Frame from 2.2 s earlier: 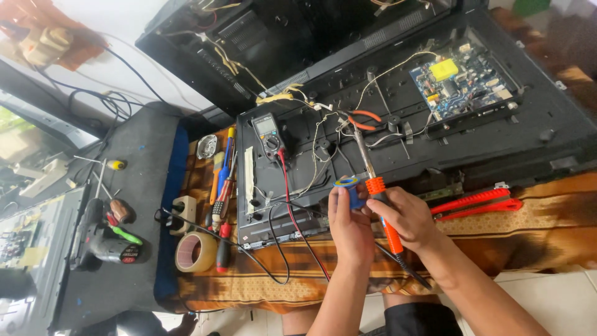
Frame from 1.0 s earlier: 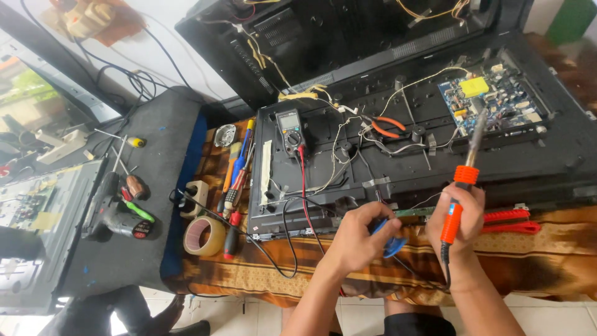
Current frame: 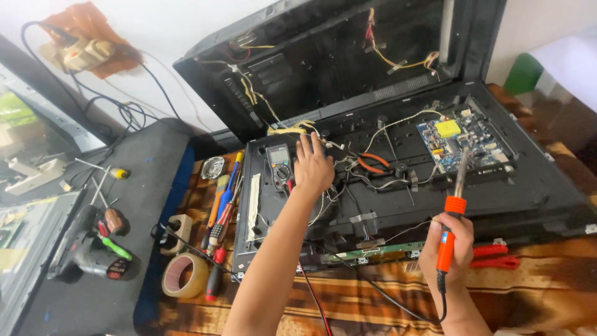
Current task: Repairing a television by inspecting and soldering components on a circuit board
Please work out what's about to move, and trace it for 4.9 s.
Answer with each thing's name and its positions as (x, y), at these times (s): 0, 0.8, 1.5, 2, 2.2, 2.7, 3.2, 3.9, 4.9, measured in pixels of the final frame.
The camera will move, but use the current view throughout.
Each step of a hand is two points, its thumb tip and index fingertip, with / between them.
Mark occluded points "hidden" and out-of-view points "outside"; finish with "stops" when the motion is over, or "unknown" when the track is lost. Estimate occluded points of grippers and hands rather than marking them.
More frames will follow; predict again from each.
orange soldering iron: (454, 206) (461, 235) (459, 260) (452, 261) (452, 260) (452, 261) (452, 261) (451, 261) (446, 260)
blue solder spool: (315, 149) (316, 162) stops
piece of solder wire: (403, 231) (361, 248) (363, 256) (366, 256) stops
left hand: (331, 157)/(312, 133) (349, 259)/(349, 256) (355, 263)/(352, 264) stops
right hand: (437, 225)/(445, 218) (490, 264)/(482, 230) (481, 260)/(470, 258) (473, 260)/(462, 257) (473, 259)/(462, 255) (472, 257)/(461, 252) (472, 256)/(461, 251) (471, 256)/(461, 252) (467, 256)/(456, 255)

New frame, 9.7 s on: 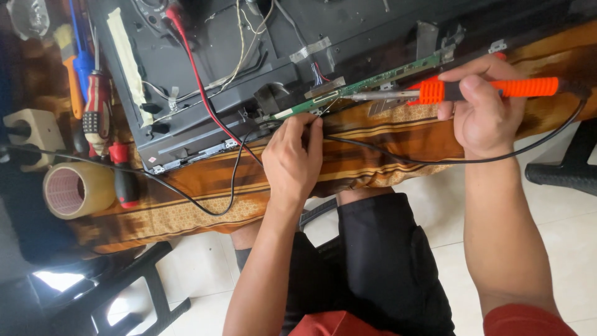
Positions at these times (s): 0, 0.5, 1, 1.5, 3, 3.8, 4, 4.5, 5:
orange soldering iron: (433, 91) (434, 91) (436, 90) (438, 89) (438, 90) (434, 91) (433, 90) (432, 92) (449, 85)
right hand: (467, 83)/(447, 82) (469, 81)/(449, 82) (468, 81)/(450, 82) (473, 79)/(455, 81) (472, 79)/(455, 82) (467, 82)/(447, 83) (468, 81)/(448, 81) (466, 83)/(445, 83) (493, 74)/(467, 79)

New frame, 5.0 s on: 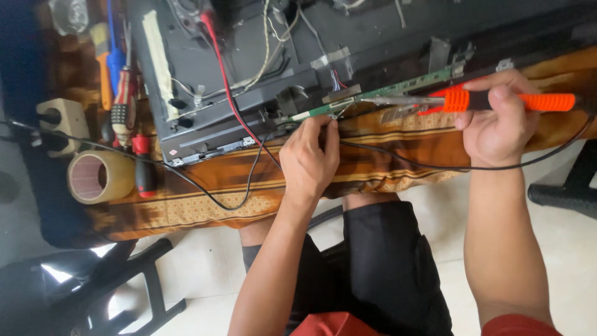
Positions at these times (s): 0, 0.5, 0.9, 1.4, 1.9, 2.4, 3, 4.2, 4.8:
orange soldering iron: (457, 100) (309, 88) outside (56, 40) (68, 45) stops
piece of solder wire: (344, 109) (221, 191) (203, 167) (181, 153) (181, 150) (246, 12) (241, 41) stops
red utility knife: (429, 111) (429, 111) (429, 111) (429, 111) (429, 111) (429, 111) (429, 111) (415, 109) (416, 109)
left hand: (331, 124)/(328, 125) (173, 170)/(175, 163) (151, 182)/(158, 179) (149, 187)/(154, 183) (138, 182)/(141, 177) (244, 25)/(240, 26) (253, 177)/(241, 184) (340, 101)/(315, 68) (341, 101)/(315, 68)
right hand: (498, 92)/(473, 95) (340, 111)/(333, 71) (17, 44)/outside (91, 54)/(39, 37) (395, 126)/(392, 104) (401, 125)/(401, 112) (403, 125)/(404, 120) (367, 104)/(361, 109) (369, 106)/(364, 110)

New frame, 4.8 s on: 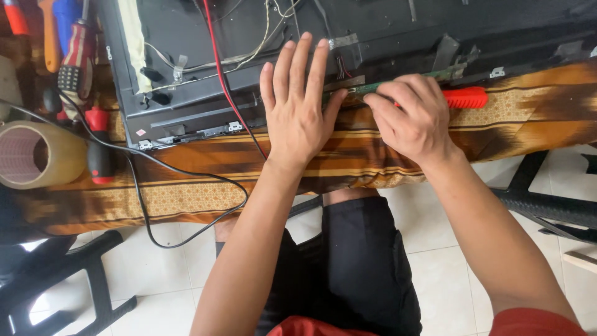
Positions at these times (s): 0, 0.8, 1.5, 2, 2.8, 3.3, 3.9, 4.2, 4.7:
red utility knife: (438, 97) (452, 97) (457, 94) (443, 100) (441, 99) (439, 101) stops
left hand: (345, 85)/(322, 44) (356, 103)/(359, 98) (352, 94)/(353, 83) (349, 85)/(342, 71) stops
right hand: (374, 93)/(369, 97) (401, 87)/(394, 81) (404, 86)/(395, 83) (381, 101)/(379, 106) (376, 94)/(375, 103) (373, 94)/(371, 97) (385, 93)/(380, 97) (374, 100)/(372, 104) (381, 99)/(376, 102)

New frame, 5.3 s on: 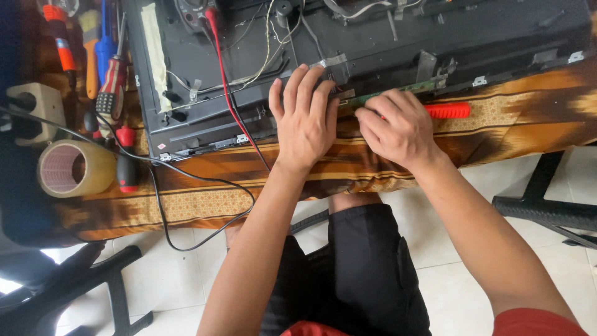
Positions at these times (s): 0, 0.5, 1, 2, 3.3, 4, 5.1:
red utility knife: (424, 111) (436, 109) (440, 107) (425, 111) (419, 114) stops
left hand: (338, 97)/(332, 82) (351, 112)/(349, 106) (345, 113)/(352, 108) (337, 97)/(330, 79) stops
right hand: (363, 112)/(360, 116) (384, 97)/(380, 97) (383, 95)/(380, 98) (364, 111)/(360, 108) (349, 109)/(358, 108) stops

